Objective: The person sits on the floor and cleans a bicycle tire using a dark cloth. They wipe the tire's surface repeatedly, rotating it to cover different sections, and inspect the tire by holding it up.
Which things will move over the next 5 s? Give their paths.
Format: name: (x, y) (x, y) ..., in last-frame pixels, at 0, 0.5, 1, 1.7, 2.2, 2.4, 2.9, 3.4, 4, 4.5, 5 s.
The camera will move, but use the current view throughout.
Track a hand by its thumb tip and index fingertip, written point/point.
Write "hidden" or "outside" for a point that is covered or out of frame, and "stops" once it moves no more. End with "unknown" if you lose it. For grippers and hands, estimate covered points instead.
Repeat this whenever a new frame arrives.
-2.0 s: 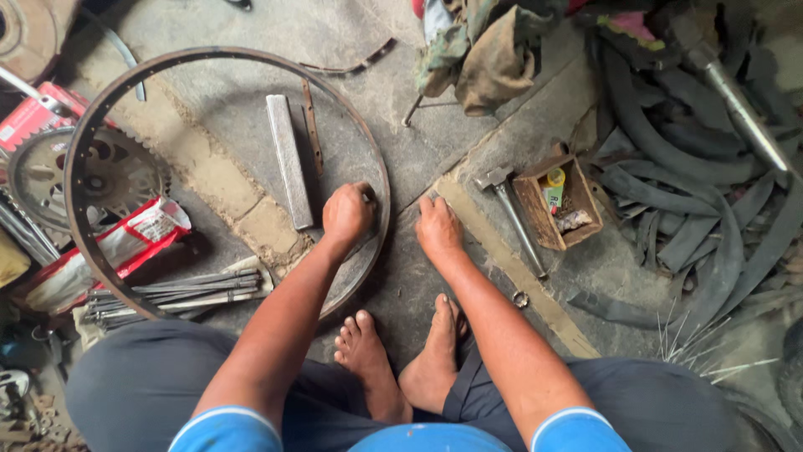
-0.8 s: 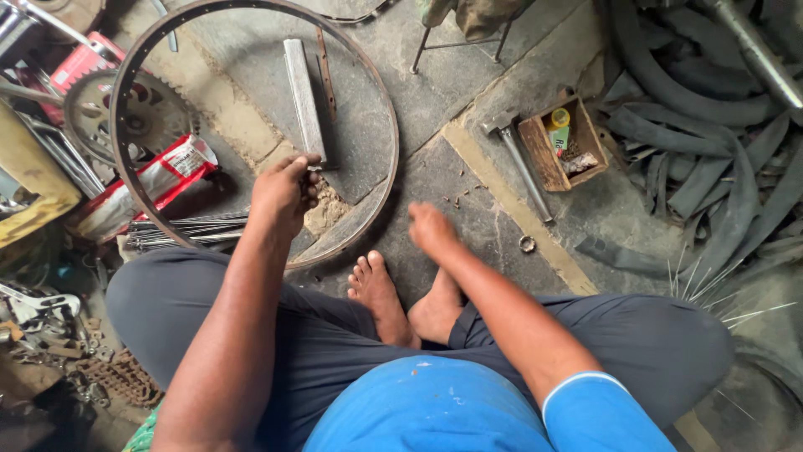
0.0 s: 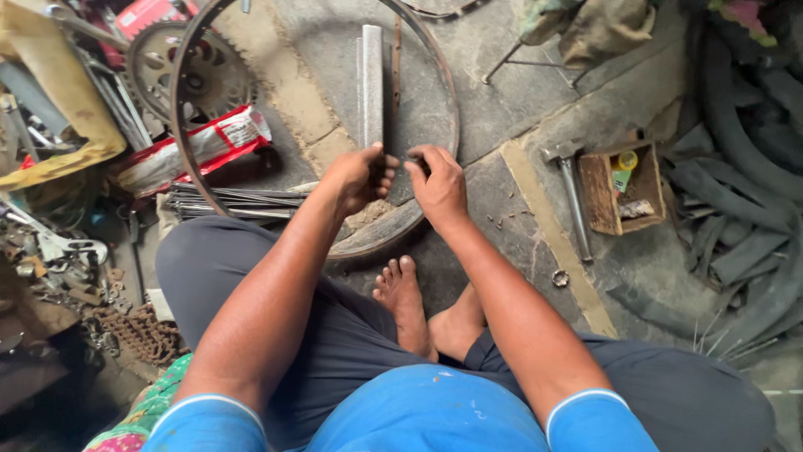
silver rectangular metal bar: (371, 88) (371, 88) (372, 91) (358, 69) stops
handful of small spoke nipples: (376, 172) (337, 152) hidden hidden hidden hidden hidden hidden (314, 149) (240, 208) (250, 182)
left hand: (377, 143)/(392, 161) (338, 130)/(348, 129) (381, 154)/(355, 171) (302, 100)/(316, 104) (348, 157)/(346, 159) (342, 156)/(340, 156) (373, 187)/(374, 182) (356, 149)/(352, 148) (314, 137)/(325, 125) (229, 183)/(246, 167) (241, 163)/(255, 153)
right hand: (410, 170)/(414, 161) (383, 204)/(382, 202) (392, 187)/(398, 183) (369, 173)/(367, 162) (400, 160)/(399, 157) (383, 181)/(378, 176) (411, 170)/(407, 167) (390, 205)/(385, 199) (387, 250)/(384, 236) (383, 251)/(380, 248) (361, 259)/(365, 254)

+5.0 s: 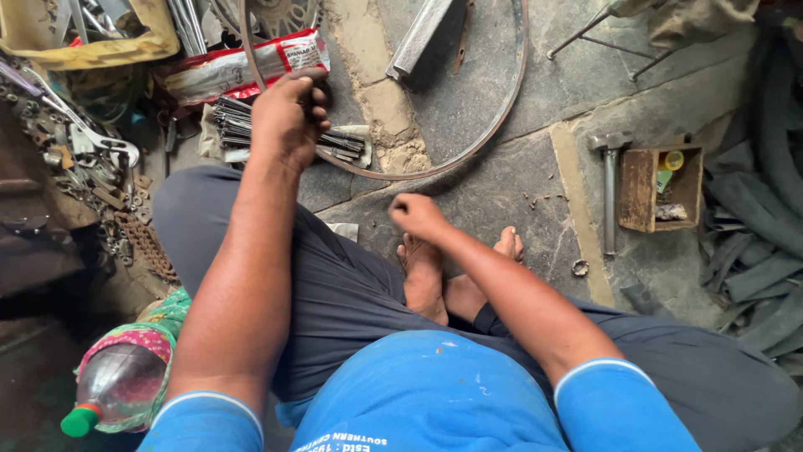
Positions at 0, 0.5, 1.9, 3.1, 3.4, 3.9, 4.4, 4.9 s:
handful of small spoke nipples: (310, 103) (376, 145) (493, 183) (496, 175) stops
left hand: (306, 80)/(321, 74) (377, 120)/(394, 130) (505, 171)/(513, 174) (501, 150)/(510, 168) (506, 156)/(512, 167) (507, 156)/(513, 164) (513, 157)/(519, 168) (507, 152)/(513, 170)
right hand: (391, 214)/(394, 211) (420, 185)/(422, 177) (555, 227)/(559, 222) (536, 175)/(544, 169) (534, 255)/(543, 242) (547, 218)/(552, 210) (531, 198)/(540, 198) (549, 176)/(556, 172)

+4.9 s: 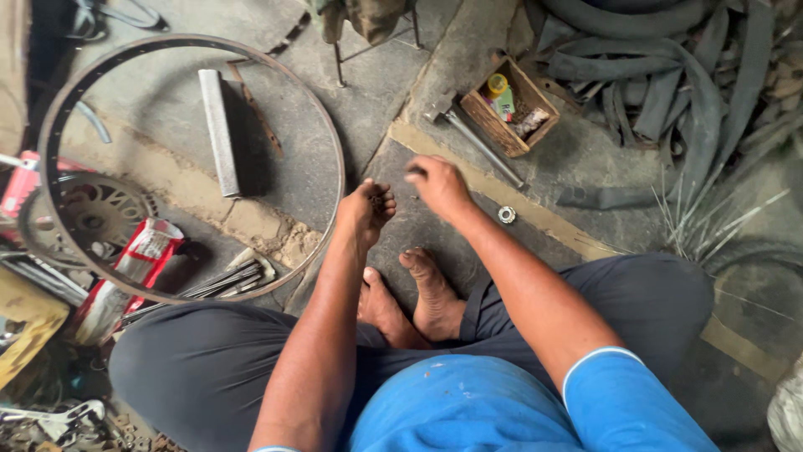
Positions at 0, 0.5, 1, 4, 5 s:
handful of small spoke nipples: (378, 202) (370, 201) (380, 202) hidden (279, 321)
left hand: (369, 180)/(386, 188) (362, 180)/(374, 183) (375, 176)/(390, 184) (519, 180)/(517, 165) (304, 320)/(293, 303)
right hand: (408, 178)/(412, 170) (407, 196)/(402, 187) (449, 183)/(464, 170) (622, 440)/(622, 446) (670, 264)/(683, 246)

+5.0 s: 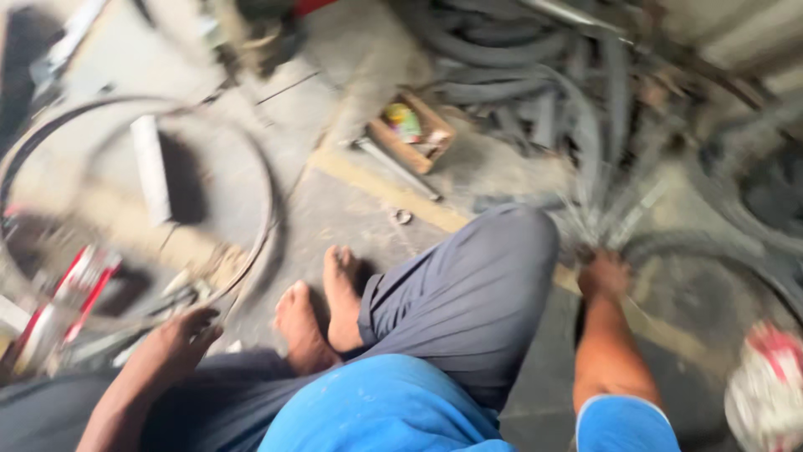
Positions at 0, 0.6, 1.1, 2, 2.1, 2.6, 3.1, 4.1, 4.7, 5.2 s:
rusty bicycle wheel rim: (132, 213) (132, 213) (143, 213) (16, 233) (36, 224) (25, 179) (34, 171) (44, 196) (25, 191) (31, 177)
olive-brown rag: (251, 38) (251, 38) (251, 38) (251, 38) (251, 38) (211, 165) (196, 298) (182, 364) (181, 317) (161, 400)
left hand: (219, 329)/(214, 316) (226, 310)/(212, 316) (151, 297)/(150, 325) outside outside outside outside outside outside outside
right hand: (587, 260)/(597, 243) (567, 250)/(585, 245) (572, 222)/(592, 214) (307, 66)/(307, 7) (240, 49)/outside (202, 155)/(217, 139) (189, 306)/(169, 301) (197, 350)/(168, 333) (193, 312)/(160, 302) (170, 375)/(150, 352)

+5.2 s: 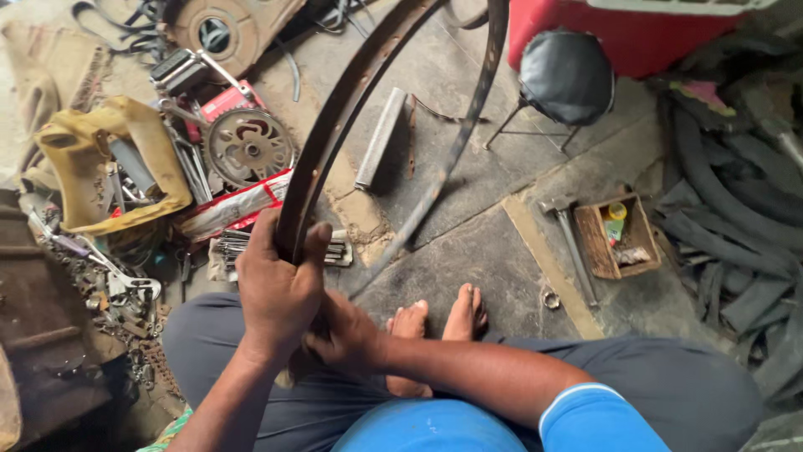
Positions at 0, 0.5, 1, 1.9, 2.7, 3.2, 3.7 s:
rusty bicycle wheel rim: (389, 144) (395, 151) (397, 151) (413, 152) (357, 165) (377, 206) (369, 237)
olive-brown rag: (307, 352) (301, 359) (333, 330) (375, 257) (418, 235) (556, 211) (582, 274)
left hand: (327, 221)/(303, 216) (320, 202)/(304, 213) (361, 242)/(306, 170) (380, 218)/(347, 173) (320, 230)/(295, 215) (368, 251)/(341, 228) (386, 259)/(352, 228)
right hand: (322, 332)/(316, 301) (326, 334)/(316, 300) (343, 308)/(340, 291) (381, 269)/(369, 245) (432, 225)/(428, 215) (545, 198)/(566, 170) (357, 189)/(346, 142)

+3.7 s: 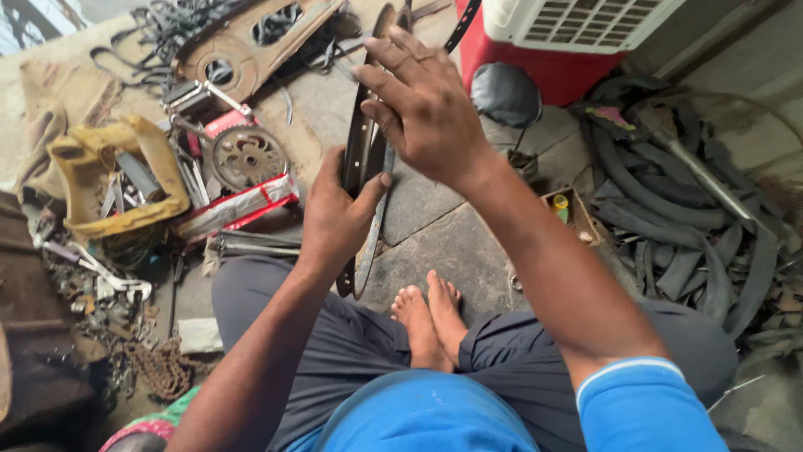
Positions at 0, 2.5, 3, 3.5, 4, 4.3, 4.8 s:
rusty bicycle wheel rim: (373, 151) hidden (314, 153) (276, 126) (348, 151) (375, 127) (361, 102)
dark navy cloth: hidden hidden hidden hidden (441, 22) (488, 163) (301, 209)

